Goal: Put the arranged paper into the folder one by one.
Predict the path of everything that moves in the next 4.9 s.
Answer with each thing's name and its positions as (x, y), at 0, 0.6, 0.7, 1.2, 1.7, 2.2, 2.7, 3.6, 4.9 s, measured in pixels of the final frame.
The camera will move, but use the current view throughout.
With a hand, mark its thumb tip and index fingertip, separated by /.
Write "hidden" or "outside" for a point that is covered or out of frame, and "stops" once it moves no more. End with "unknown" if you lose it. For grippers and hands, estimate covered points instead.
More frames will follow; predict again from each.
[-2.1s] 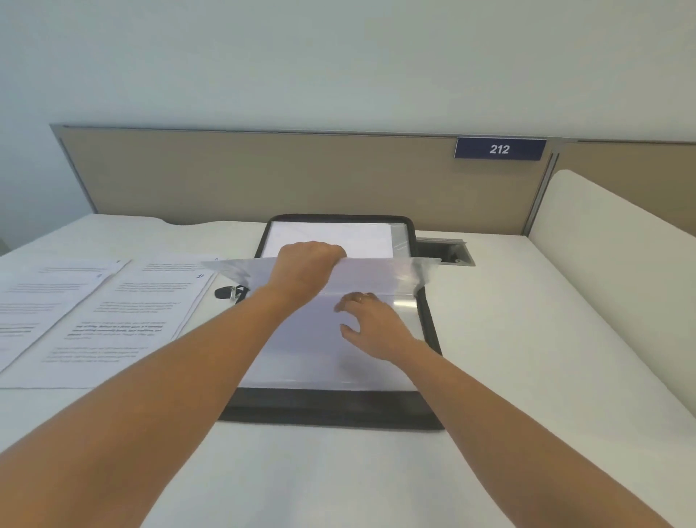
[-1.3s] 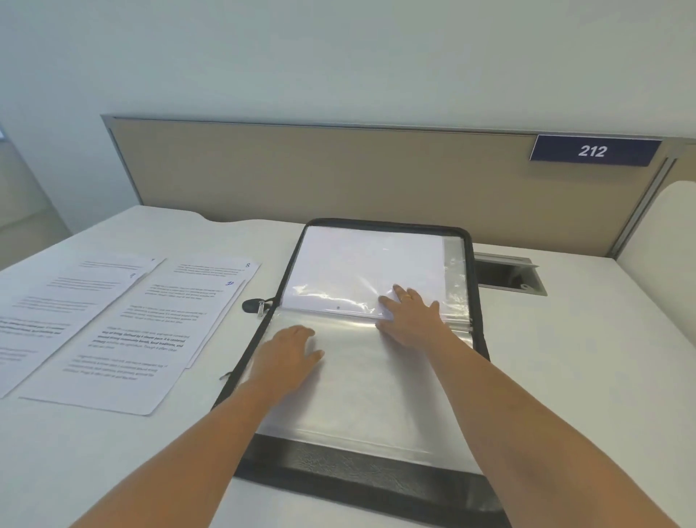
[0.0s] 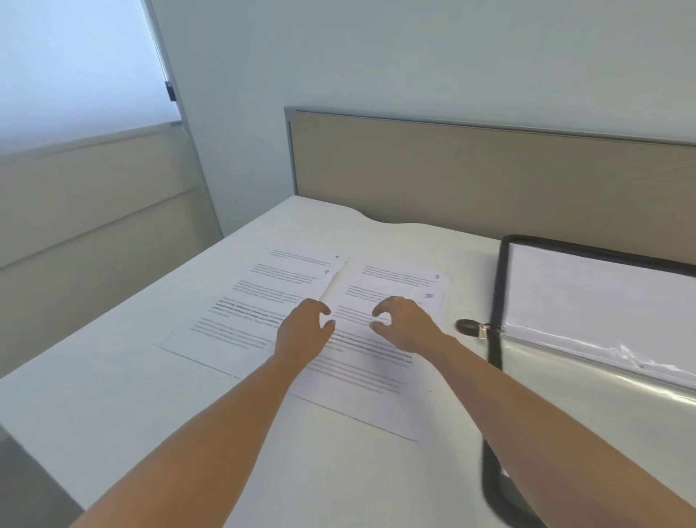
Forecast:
printed sheet numbered 7: (264, 302) (261, 289) (259, 289) (260, 289) (266, 285) (328, 264) (417, 266) outside outside
left hand: (331, 316)/(327, 308) (256, 298)/(249, 283) (246, 298)/(248, 282) (244, 298)/(246, 281) (242, 297)/(245, 281) (249, 300)/(245, 283) (295, 305)/(291, 287) (608, 449)/(593, 403) outside
right hand: (370, 320)/(372, 311) (311, 279)/(328, 267) (312, 273)/(331, 263) (330, 261)/(327, 261) (326, 261)/(322, 263) (379, 248)/(373, 252) (487, 281)/(482, 279) outside outside

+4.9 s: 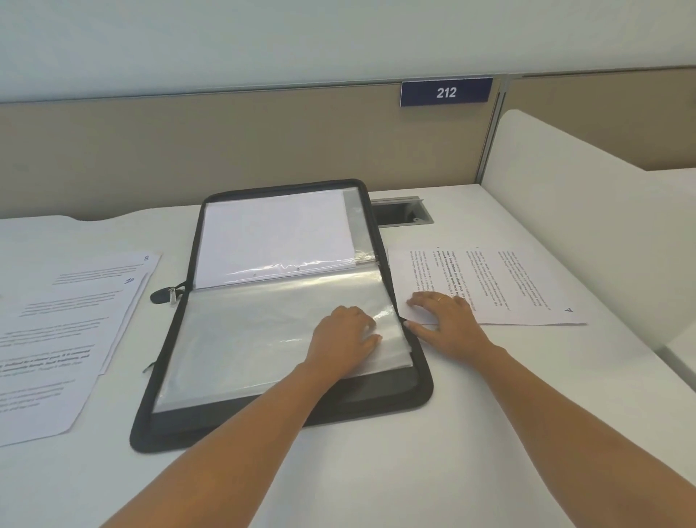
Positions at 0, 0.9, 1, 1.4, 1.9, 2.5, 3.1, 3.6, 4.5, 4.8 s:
printed sheet numbered 7: (481, 283) (486, 287) (485, 285) (482, 288) (468, 296) (461, 302) (450, 305) (452, 320) (449, 308) (436, 300)
left hand: (380, 328)/(374, 319) (368, 319)/(380, 289) (371, 322)/(389, 299) (388, 323)/(387, 318) (395, 326)/(397, 321) (367, 308)/(365, 288) (379, 336)/(371, 298) (376, 292)/(360, 301) (369, 280)/(366, 296) (368, 278)/(366, 294)
right hand: (404, 320)/(407, 301) (420, 315)/(414, 310) (422, 310)/(416, 304) (412, 305)/(407, 293) (400, 340)/(389, 337) (385, 320)/(381, 306) (376, 322)/(372, 290) (361, 316)/(373, 283) (354, 326)/(352, 295) (345, 327)/(352, 306)

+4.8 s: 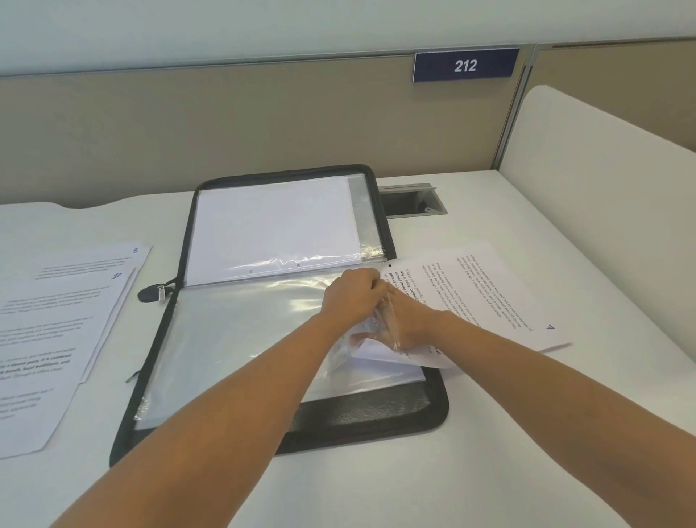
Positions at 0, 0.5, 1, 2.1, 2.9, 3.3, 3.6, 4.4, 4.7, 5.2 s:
printed sheet numbered 7: (451, 305) (443, 302) (440, 305) (439, 310) (432, 312) (398, 317) (388, 319) (337, 324) (306, 329) (286, 334)
left hand: (376, 278)/(373, 296) (323, 301)/(318, 284) (339, 329)/(328, 288) (344, 339)/(330, 290) (381, 363)/(360, 302) (386, 366)/(363, 302) (384, 363)/(363, 302) (385, 360)/(362, 302) (382, 355)/(361, 303) (383, 354)/(362, 301)
right hand: (349, 333)/(357, 308) (346, 333)/(341, 288) (357, 320)/(349, 286) (351, 360)/(341, 300) (445, 294)/(456, 285) (424, 299)/(445, 281) (436, 297)/(456, 283) (439, 292)/(435, 282) (400, 287)/(398, 285) (398, 303)/(393, 296)

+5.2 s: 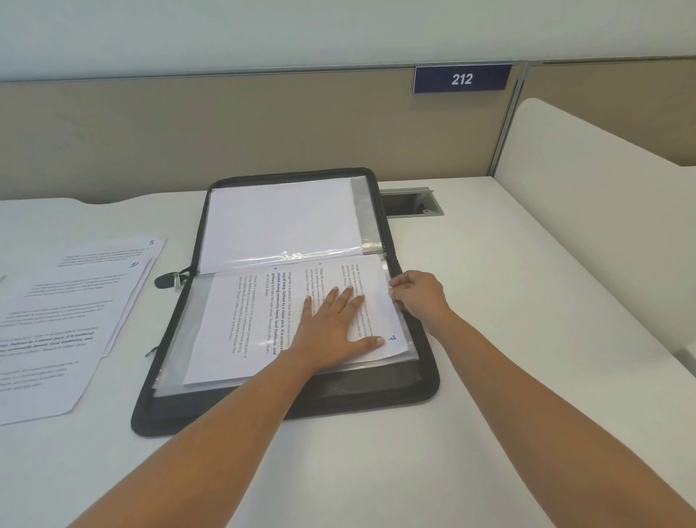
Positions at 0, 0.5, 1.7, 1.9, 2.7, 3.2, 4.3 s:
printed sheet numbered 7: (291, 318) (272, 321) (257, 291) (266, 261) (280, 214) (277, 220) (261, 218)
printed sheet numbered 8: (71, 294) (71, 294) (71, 294) (71, 294) (71, 294) (71, 294) (33, 303)
printed sheet numbered 10: (46, 332) (46, 332) (46, 332) (46, 332) (46, 332) (46, 332) (36, 346)
clear plastic sleeve: (286, 324) (287, 324) (276, 286) (282, 256) (290, 213) (288, 220) (271, 218)
left hand: (381, 336)/(362, 290) (379, 333)/(360, 287) (305, 274)/(307, 273) (299, 225)/(300, 227) (267, 273)/(266, 254) (259, 311)/(249, 289) (33, 338)/(21, 317)
right hand: (395, 292)/(390, 286) (379, 270)/(383, 289) (382, 232)/(388, 233) (312, 264)/(317, 260) (295, 261)/(299, 240) (288, 276)/(287, 264) (115, 288)/(114, 287)

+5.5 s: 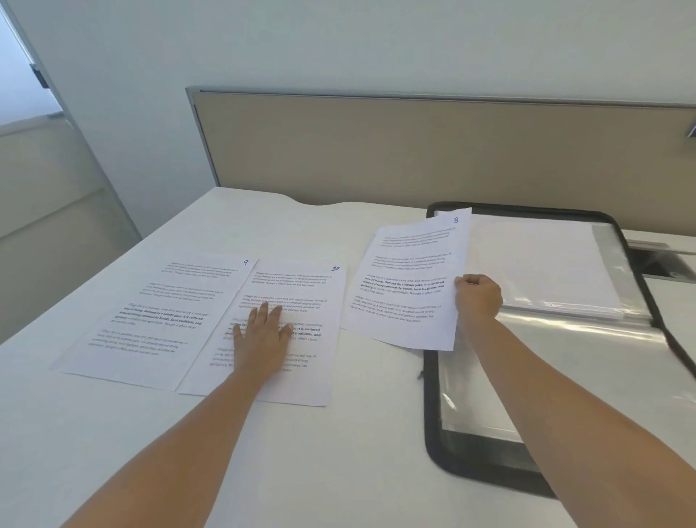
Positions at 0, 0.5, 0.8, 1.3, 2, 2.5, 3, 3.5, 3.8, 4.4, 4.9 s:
printed sheet numbered 8: (411, 281) (520, 318) (610, 327) (649, 335) (620, 329) outside outside outside outside outside outside
clear plastic sleeve: (565, 381) (565, 381) (565, 381) (565, 381) (565, 381) (565, 381) (565, 381) (553, 383) (550, 382) (566, 387) (572, 391)
left hand: (287, 322)/(276, 302) (448, 357)/(438, 330) (506, 375)/(489, 340) (524, 386)/(493, 348) (536, 403)/(477, 353) (552, 391)/(506, 369) (691, 424)/(641, 393) (659, 395)/(653, 376) (657, 396)/(661, 385) outside/(690, 419) outside
right hand: (462, 278)/(461, 280) (583, 347)/(571, 321) (665, 378)/(650, 354) (595, 376)/(585, 350) (565, 384)/(547, 348) (653, 369)/(651, 346) (675, 403)/(658, 357) outside/(685, 355) outside/(680, 358) outside/(681, 375) outside/(679, 404)

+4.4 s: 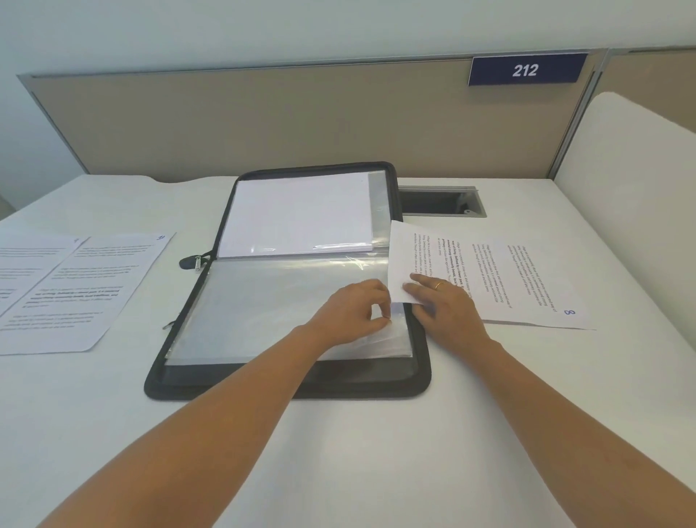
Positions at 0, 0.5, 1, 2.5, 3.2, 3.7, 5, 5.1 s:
printed sheet numbered 8: (482, 277) (472, 277) (475, 276) (478, 309) (449, 288) (435, 283) stops
left hand: (390, 319)/(385, 319) (403, 318)/(405, 315) (400, 325)/(404, 321) (380, 288)/(372, 309) (382, 288)/(379, 306) (386, 289)/(380, 310) (357, 321)/(354, 315) (360, 316)/(359, 318)
right hand: (415, 305)/(406, 289) (406, 313)/(391, 311) (392, 328)/(398, 337) (368, 313)/(378, 282) (381, 292)/(369, 291) (373, 304)/(363, 269) (344, 315)/(336, 282) (352, 319)/(335, 289)

